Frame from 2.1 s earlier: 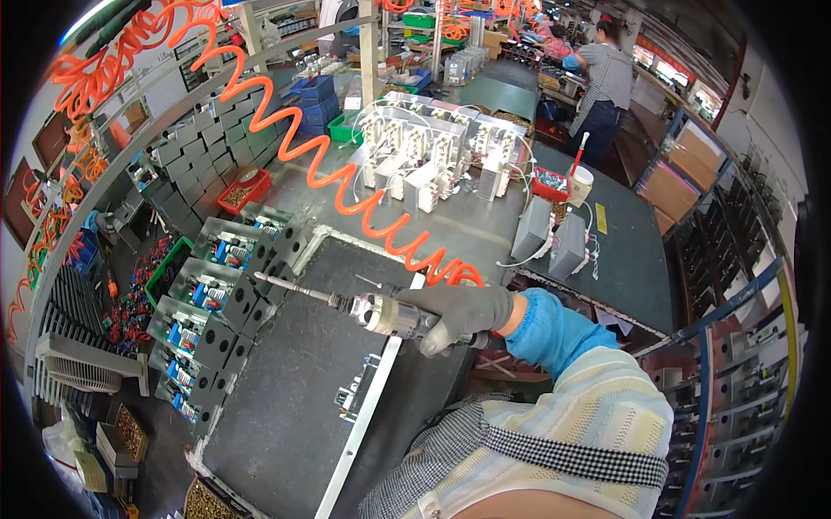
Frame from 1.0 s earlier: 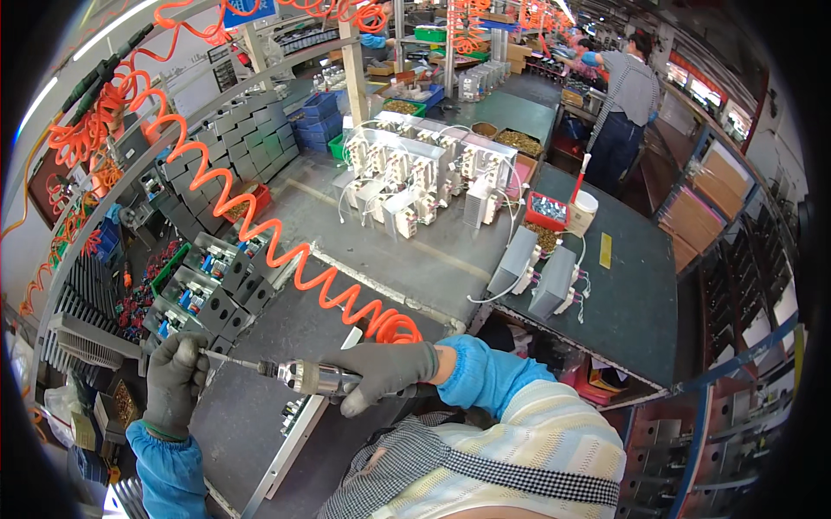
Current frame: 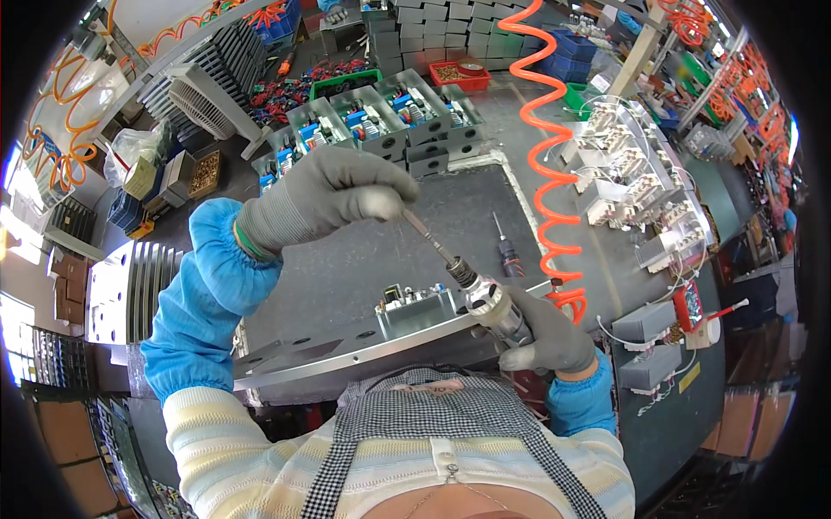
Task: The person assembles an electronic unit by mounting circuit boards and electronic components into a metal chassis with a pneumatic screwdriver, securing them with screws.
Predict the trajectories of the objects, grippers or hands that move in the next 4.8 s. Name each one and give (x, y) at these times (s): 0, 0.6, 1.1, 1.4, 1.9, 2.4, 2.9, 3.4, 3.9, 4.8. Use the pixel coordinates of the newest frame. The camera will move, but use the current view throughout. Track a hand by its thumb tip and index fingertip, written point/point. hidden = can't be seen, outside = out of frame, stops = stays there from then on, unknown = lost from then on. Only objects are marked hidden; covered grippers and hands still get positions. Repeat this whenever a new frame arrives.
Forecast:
silver pneumatic screwdriver: (493, 309) (467, 272) (461, 277) (458, 283) (458, 276) (460, 270) (439, 248) (441, 207) (439, 202) (545, 245)
metal chassis plate with green circuit board: (370, 357) (370, 357) (370, 357) (370, 357) (370, 357) (370, 357) (370, 357) (370, 357) (370, 357) (380, 264)
metal housing with blue-component circuit board: (275, 171) (279, 211) (281, 226) (306, 249) (328, 257) (327, 265) (333, 261) (338, 255) (334, 236) (357, 186)
small brass screw: (404, 211) (360, 148) (339, 154) (333, 158) (339, 151) (337, 146) (313, 129) (348, 97) hidden hidden
left hand: (388, 197)/(400, 178) (317, 156)/(311, 155) (293, 186)/(287, 196) (317, 230)/(315, 230) (315, 229)/(306, 221) (309, 245)/(303, 245) (313, 244)/(309, 241) (325, 240)/(319, 237) (321, 212)/(315, 207) (341, 170)/(335, 165)
right hand: (503, 364)/(478, 295) (474, 325)/(462, 259) (479, 334)/(460, 268) (477, 341)/(458, 272) (472, 338)/(459, 265) (468, 326)/(459, 255) (451, 305)/(443, 239) (446, 257)/(441, 219) (440, 253)/(435, 219) (556, 305)/(523, 242)

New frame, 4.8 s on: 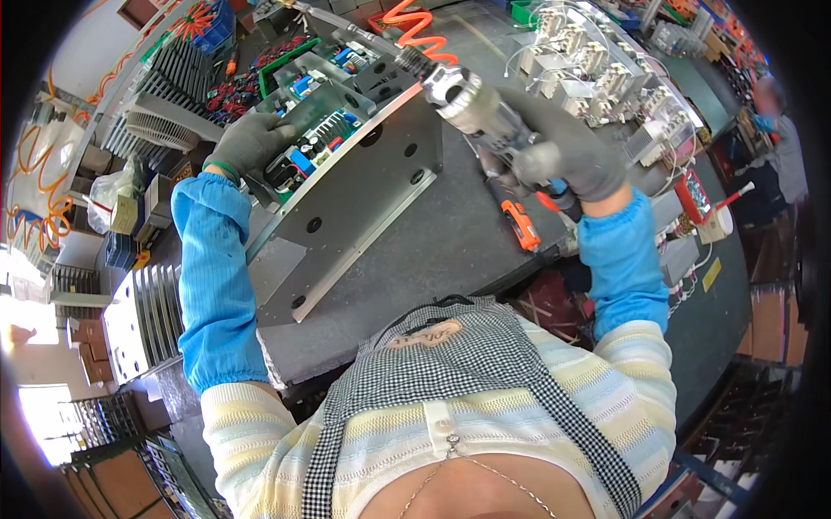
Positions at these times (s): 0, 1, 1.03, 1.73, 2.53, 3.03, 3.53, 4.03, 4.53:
silver pneumatic screwdriver: (483, 114) (492, 212) (489, 210) (482, 205) (499, 198) (459, 213) (431, 198) (427, 199) (429, 211)
left hand: (291, 130)/(287, 129) (294, 125)/(293, 123) (294, 125)/(293, 122) (293, 126)/(290, 120) (296, 128)/(292, 121) (276, 102)/(289, 86) (292, 82)/(312, 88) (295, 89)/(313, 89) (297, 88)/(312, 84)
right hand: (513, 169)/(466, 124) (501, 250)/(490, 212) (497, 249)/(486, 212) (487, 223)/(470, 216) (499, 202)/(484, 210) (474, 242)/(444, 228) (449, 219)/(418, 197) (449, 214)/(418, 197) (460, 212)/(423, 210)

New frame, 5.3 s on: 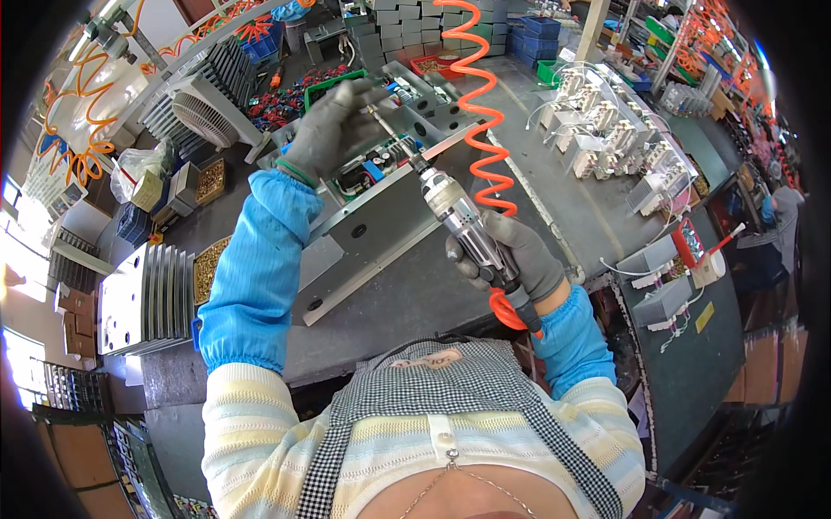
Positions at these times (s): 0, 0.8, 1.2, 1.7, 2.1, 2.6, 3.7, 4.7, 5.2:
silver pneumatic screwdriver: (464, 223) (420, 283) (428, 282) (423, 295) (429, 304) (527, 289) (539, 200) stops
metal chassis plate with green circuit board: (379, 227) (370, 222) (369, 221) (372, 226) (371, 227) (386, 220) (374, 241) (418, 250) (407, 248)
metal housing with blue-component circuit board: (367, 166) (357, 144) (363, 143) (368, 146) (370, 146) (376, 151) (408, 203) hidden hidden
finned heatsink module with white wire: (663, 304) (663, 304) (663, 304) (663, 304) (663, 304) (663, 304) (663, 304) (668, 311) (645, 290)
small brass screw: (371, 109) (344, 197) (345, 202) (343, 209) (347, 212) hidden hidden hidden hidden
left hand: (350, 89)/(368, 89) (340, 129)/(345, 127) (345, 129)/(348, 135) (350, 134)/(352, 131) (355, 134)/(356, 134) (357, 143)/(356, 144) (363, 192)/(360, 175) (445, 278)/(448, 250) (561, 300)/(556, 254)
right hand: (494, 213)/(455, 223) (425, 298)/(410, 284) (423, 285)/(419, 290) (426, 284)/(416, 298) (429, 296)/(418, 309) (527, 314)/(510, 286) (603, 282)/(604, 276) (673, 326)/(674, 321) (661, 308)/(658, 295)

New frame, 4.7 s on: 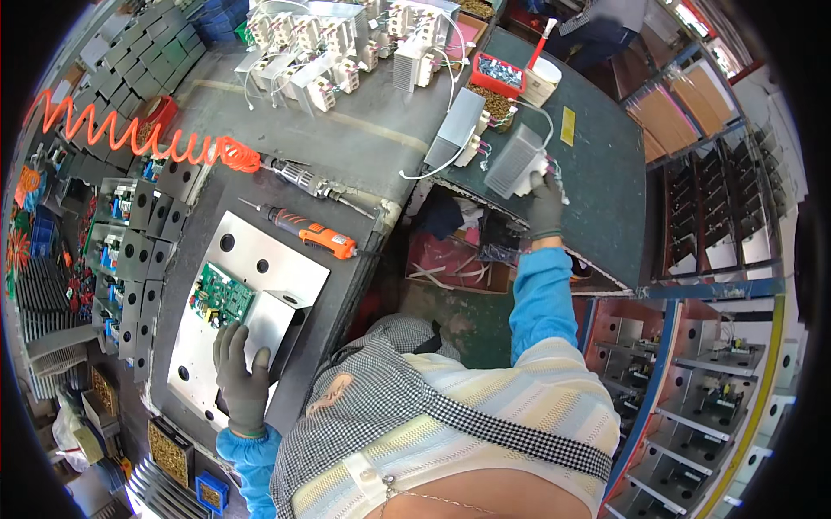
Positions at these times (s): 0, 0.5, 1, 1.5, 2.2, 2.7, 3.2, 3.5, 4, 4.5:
metal chassis plate with green circuit board: (244, 318) (236, 324) (236, 324) (232, 346) (196, 357) (214, 367) (211, 364) (221, 371) (245, 365) (248, 356)
finned heatsink module with white wire: (518, 162) (452, 202) (181, 401) (237, 482) (236, 427) (243, 421) stops
left hand: (262, 352)/(242, 330) (344, 323)/(316, 260) (203, 432)/(205, 395) (266, 479)/(242, 485) (235, 451)/(240, 425) (191, 462)/(177, 462) (209, 396)/(224, 399) (165, 462)/(179, 443) (230, 441)/(229, 437) (229, 437)/(225, 439)
right hand: (534, 173)/(532, 165) (486, 208)/(476, 189) (213, 428)/(188, 406) (262, 365)/(233, 372) (230, 358)/(207, 363) (239, 372)/(212, 378) (236, 376)/(210, 380) (236, 377)/(209, 385) (248, 389)/(225, 395) (264, 373)/(225, 336)

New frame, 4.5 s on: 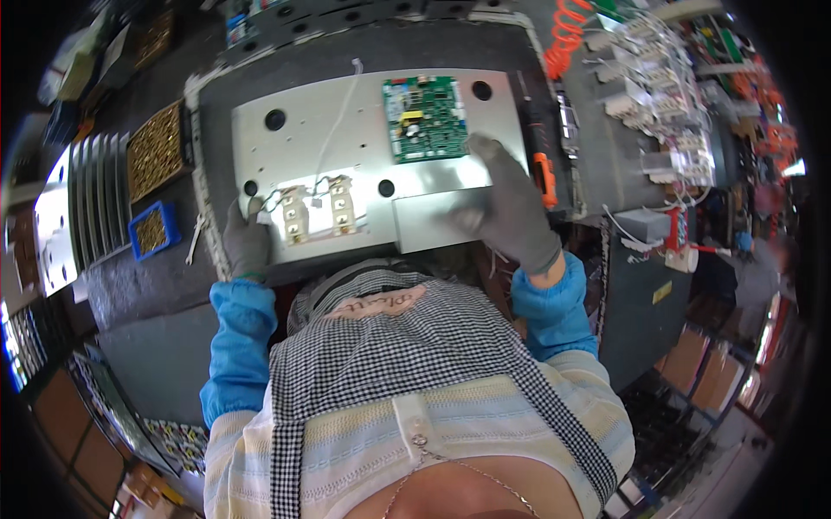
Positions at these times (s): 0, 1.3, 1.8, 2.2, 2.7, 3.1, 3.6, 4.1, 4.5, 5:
metal chassis plate with green circuit board: (377, 162) (380, 164) (378, 166) (371, 166) (369, 165) (372, 168) (356, 173) (334, 166) (309, 169) (358, 162)
left hand: (257, 201)/(242, 197) (260, 210)/(260, 196) (260, 209)/(261, 199) (266, 208)/(265, 195) (267, 207)/(267, 193) (266, 207)/(267, 196) (267, 206)/(266, 194) (275, 204)/(274, 193) (175, 143)/(156, 141) (149, 142)/(150, 140)
right hand: (455, 213)/(470, 150) (518, 169)/(508, 166) (517, 172)/(505, 166) (521, 172)/(508, 166) (526, 169)/(514, 165) (523, 167)/(512, 164) (523, 158)/(523, 132) (291, 287)/(280, 268) (290, 278)/(285, 267) (286, 275)/(281, 269)

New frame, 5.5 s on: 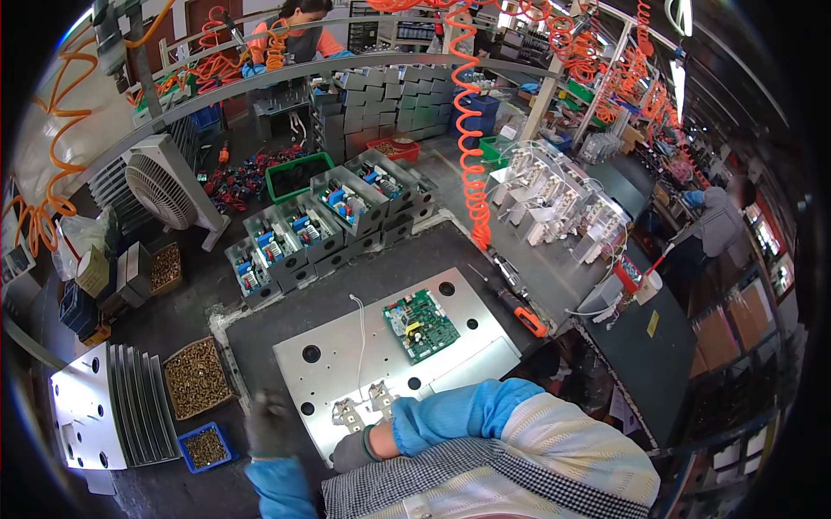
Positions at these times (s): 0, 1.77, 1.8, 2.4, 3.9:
silver pneumatic screwdriver: (508, 275) (361, 316) (349, 331) (336, 342) (298, 360)
metal chassis plate with green circuit board: (392, 357) (371, 377) (369, 378) (376, 373) (376, 373)
left hand: (256, 395)/(260, 387) (330, 400)/(324, 391) (331, 400)/(325, 392) (335, 401)/(329, 393) (313, 405)/(314, 397)
right hand: (350, 472)/(347, 468) (346, 328)/(322, 300) (337, 337)/(315, 309) (318, 356)/(306, 332) (293, 398)/(278, 376)

